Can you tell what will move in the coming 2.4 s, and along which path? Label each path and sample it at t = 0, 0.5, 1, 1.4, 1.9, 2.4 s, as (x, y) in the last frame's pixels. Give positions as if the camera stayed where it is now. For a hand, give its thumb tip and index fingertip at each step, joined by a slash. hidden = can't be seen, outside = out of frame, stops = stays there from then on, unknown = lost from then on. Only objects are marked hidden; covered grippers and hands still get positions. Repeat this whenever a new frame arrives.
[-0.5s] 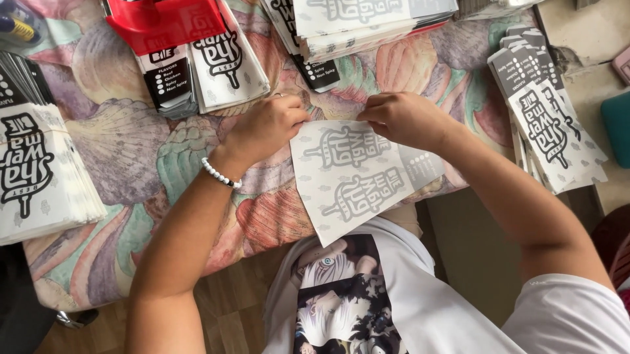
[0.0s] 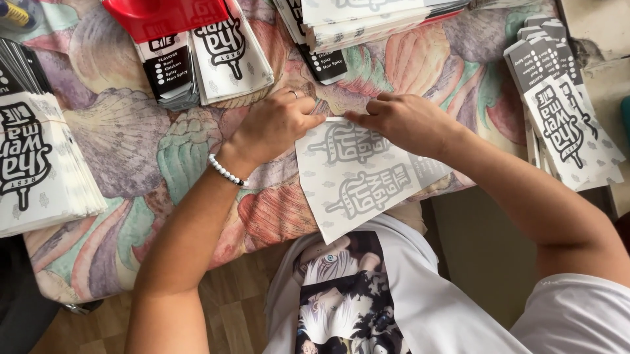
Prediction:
white printed shawarma paper wrapper: (362, 171) (360, 173) (365, 174) (374, 171) stops
left hand: (308, 118)/(314, 124) (302, 121)/(306, 127) (312, 132)/(327, 117) (325, 139)/(332, 118) (328, 142)/(335, 119) (327, 139)/(353, 120)
right hand: (375, 121)/(354, 117) (370, 128)/(345, 120) (368, 128)/(344, 124) (402, 114)/(388, 112) (427, 113)/(410, 110) (423, 123)/(397, 119)

